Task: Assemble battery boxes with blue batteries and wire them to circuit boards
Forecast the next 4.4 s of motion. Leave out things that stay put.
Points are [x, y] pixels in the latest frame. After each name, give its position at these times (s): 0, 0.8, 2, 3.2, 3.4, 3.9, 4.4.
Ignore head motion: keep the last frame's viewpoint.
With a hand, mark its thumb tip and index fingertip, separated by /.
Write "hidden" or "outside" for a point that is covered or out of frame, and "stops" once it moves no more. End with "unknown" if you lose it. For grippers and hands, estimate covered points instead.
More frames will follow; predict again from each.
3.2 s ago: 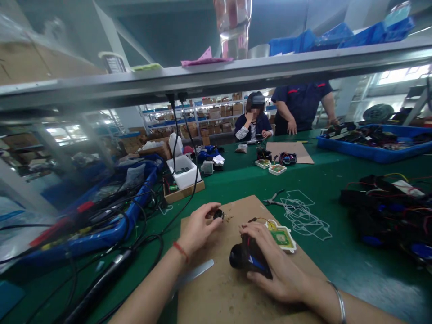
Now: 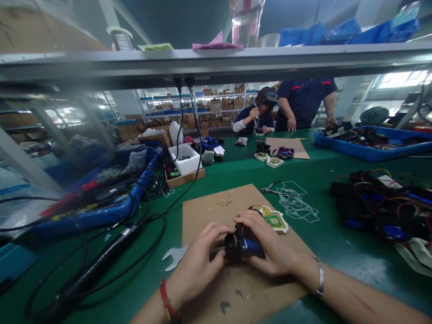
black battery box with blue battery: [248, 244] [248, 243] [245, 251] [245, 257] [245, 255] [247, 244] [246, 249]
flat silver wrench: [175, 257] [175, 257] [198, 261] [208, 267] [208, 261] [215, 250] [222, 255]
round black cap: [230, 244] [231, 243] [230, 251] [229, 258] [229, 254] [231, 245] [231, 250]
left hand: [227, 254]/[236, 236] [216, 257]/[228, 223] [199, 260]/[188, 277] [211, 254]/[201, 293] [207, 260]/[194, 274] [208, 254]/[204, 261] [218, 262]/[212, 268]
right hand: [251, 256]/[237, 223] [250, 255]/[236, 223] [255, 261]/[234, 231] [253, 266]/[231, 241] [249, 264]/[229, 238] [248, 255]/[234, 226] [251, 260]/[231, 233]

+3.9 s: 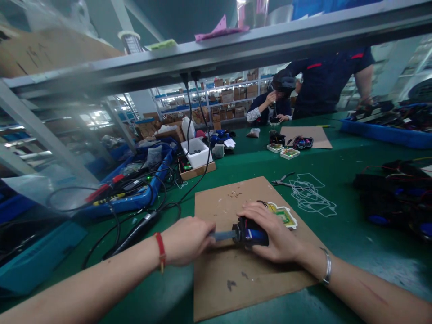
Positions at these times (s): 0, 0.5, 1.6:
flat silver wrench: [220, 236] [227, 241] [193, 236]
left hand: [215, 239]/[212, 244] [225, 246]/[220, 251] [243, 230]/[245, 212]
right hand: [253, 243]/[239, 215] [256, 247]/[236, 222] [273, 210]/[271, 207]

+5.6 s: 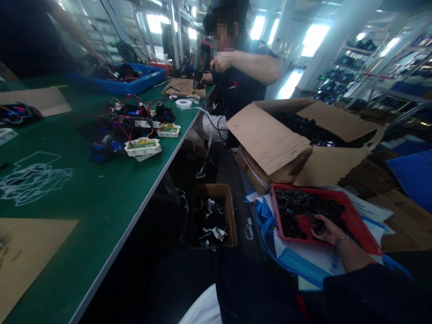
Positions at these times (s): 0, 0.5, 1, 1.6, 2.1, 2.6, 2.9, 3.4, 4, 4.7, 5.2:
handful of round black caps: [318, 226] [312, 215] [138, 182] outside outside stops
right hand: [315, 216]/[312, 217] [312, 205]/[307, 205] [110, 170]/[104, 169] outside unknown

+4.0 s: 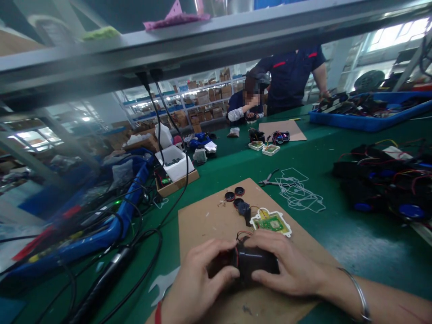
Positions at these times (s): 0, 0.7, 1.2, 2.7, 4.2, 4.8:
black battery box with blue battery: [256, 262] [259, 268] stops
round black cap: [230, 258] [231, 279] [226, 282] [228, 275] [234, 280] [231, 275]
left hand: [236, 272]/[240, 251] [233, 290]/[240, 274] [229, 299]/[235, 272] [234, 288]/[234, 269] [227, 291]/[241, 278] [233, 292]/[229, 260]
right hand: [254, 277]/[244, 254] [255, 293]/[244, 269] [253, 291]/[243, 268] [253, 295]/[241, 272] [254, 293]/[242, 268] [254, 294]/[242, 268]

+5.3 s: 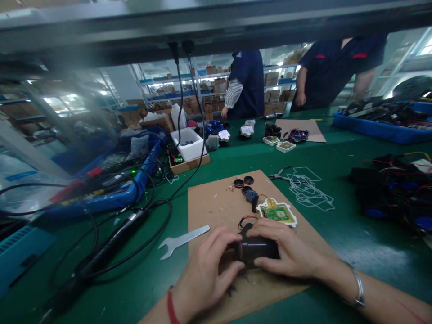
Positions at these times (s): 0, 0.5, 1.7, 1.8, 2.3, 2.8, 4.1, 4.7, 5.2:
black battery box with blue battery: [257, 248] [258, 251] [256, 253] [257, 253] [254, 254] [256, 255] [257, 258] [257, 257] [273, 214]
flat silver wrench: [184, 239] [184, 239] [205, 278] [204, 276] [215, 266] [218, 272] [245, 274] [237, 265] [211, 250]
round black cap: [236, 249] [239, 252] [241, 257] [241, 257] [239, 259] [240, 260] [244, 263] [245, 261] hidden
left hand: [237, 263]/[243, 241] [237, 262]/[247, 248] [210, 283]/[211, 278] [208, 285]/[212, 276] [205, 276]/[211, 286] [216, 278]/[212, 285] [248, 275]/[230, 289] [226, 267]/[221, 277] [224, 213]/[226, 203]
right hand: [257, 263]/[248, 243] [259, 267]/[247, 244] [257, 270]/[247, 247] [257, 270]/[246, 246] [255, 272]/[245, 251] [257, 273]/[246, 251] [264, 279]/[251, 253] [262, 276]/[250, 254] [285, 198]/[258, 202]

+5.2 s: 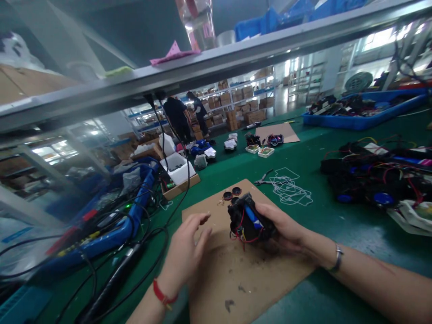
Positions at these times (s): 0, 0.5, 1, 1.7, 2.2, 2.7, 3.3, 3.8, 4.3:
black battery box with blue battery: [249, 221] [251, 210] [253, 228] [212, 229] [224, 239] [223, 232] [222, 232] [232, 248] [219, 247]
green circuit board in white housing: hidden hidden hidden [259, 229] [274, 242] [277, 245] stops
flat silver wrench: [202, 267] [179, 258] stops
thin white gasket loop: hidden hidden hidden hidden hidden [281, 177] [285, 165] [288, 182] [309, 173]
left hand: [209, 229]/[211, 219] [246, 236]/[239, 216] [245, 229]/[232, 202] [203, 234]/[197, 225] [224, 249]/[220, 223] [222, 241]/[213, 218] [219, 243]/[213, 222] [237, 239]/[239, 222] [263, 233]/[264, 218]
right hand: [254, 204]/[238, 212] [261, 214]/[245, 205] [257, 233]/[237, 210] [248, 225]/[244, 221] [253, 225]/[258, 224] [285, 171]/[286, 169] [285, 154]/[287, 154] [299, 162]/[294, 159] [302, 161]/[299, 160]

